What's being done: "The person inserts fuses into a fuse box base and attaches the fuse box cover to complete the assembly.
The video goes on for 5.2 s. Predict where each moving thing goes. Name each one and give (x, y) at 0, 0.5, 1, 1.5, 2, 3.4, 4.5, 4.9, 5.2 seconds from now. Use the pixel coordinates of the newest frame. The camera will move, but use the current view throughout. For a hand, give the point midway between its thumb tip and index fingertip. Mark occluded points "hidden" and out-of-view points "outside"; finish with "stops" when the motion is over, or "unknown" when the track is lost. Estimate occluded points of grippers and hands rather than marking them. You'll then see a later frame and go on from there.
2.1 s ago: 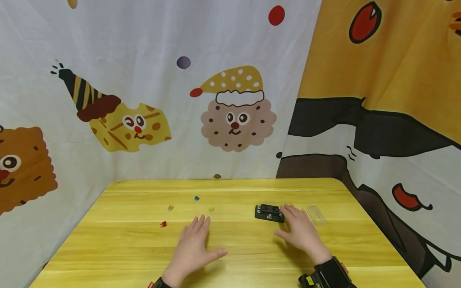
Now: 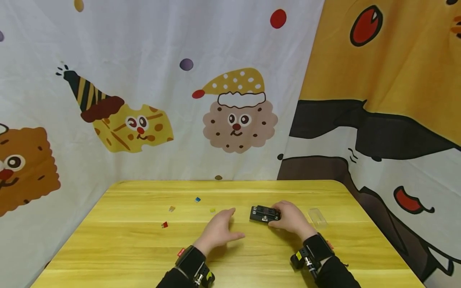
black fuse box base: (265, 214) (253, 219) (244, 226) (238, 234) stops
left hand: (241, 223) (243, 221) (240, 229) (232, 240) (230, 242) (218, 213) (215, 209) stops
right hand: (273, 219) (260, 223) (252, 230) (246, 240) stops

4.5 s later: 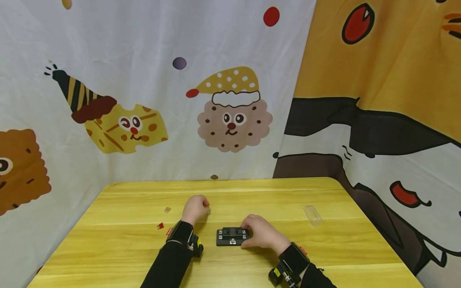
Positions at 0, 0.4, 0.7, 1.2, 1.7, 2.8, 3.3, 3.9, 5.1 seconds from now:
yellow blade fuse: (209, 212) (210, 211) (209, 211) (210, 210) (210, 211) (222, 211) (235, 219) (239, 224) (240, 226)
left hand: (211, 209) (211, 211) (211, 211) (210, 211) (210, 211) (223, 212) (235, 219) (239, 224) (240, 228)

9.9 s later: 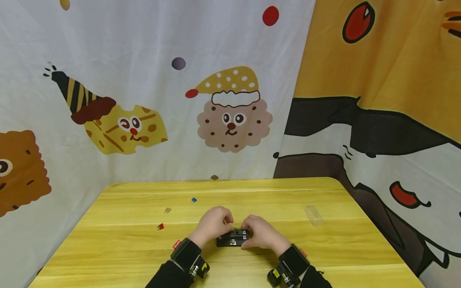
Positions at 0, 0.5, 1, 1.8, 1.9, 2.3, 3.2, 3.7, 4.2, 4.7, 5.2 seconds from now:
left hand: (234, 228) (218, 225) (202, 223) (178, 221) (177, 222) (170, 225) (164, 228) stops

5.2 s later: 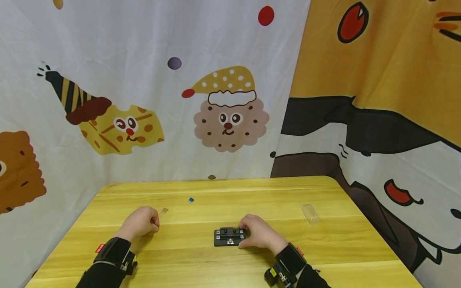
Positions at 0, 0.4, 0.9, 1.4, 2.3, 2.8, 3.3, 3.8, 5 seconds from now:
red blade fuse: (158, 226) (164, 221) (180, 217) (199, 219) (223, 226) (233, 229) (237, 230) stops
left hand: (159, 229) (163, 225) (180, 220) (200, 221) (225, 229) (235, 231) (239, 233) stops

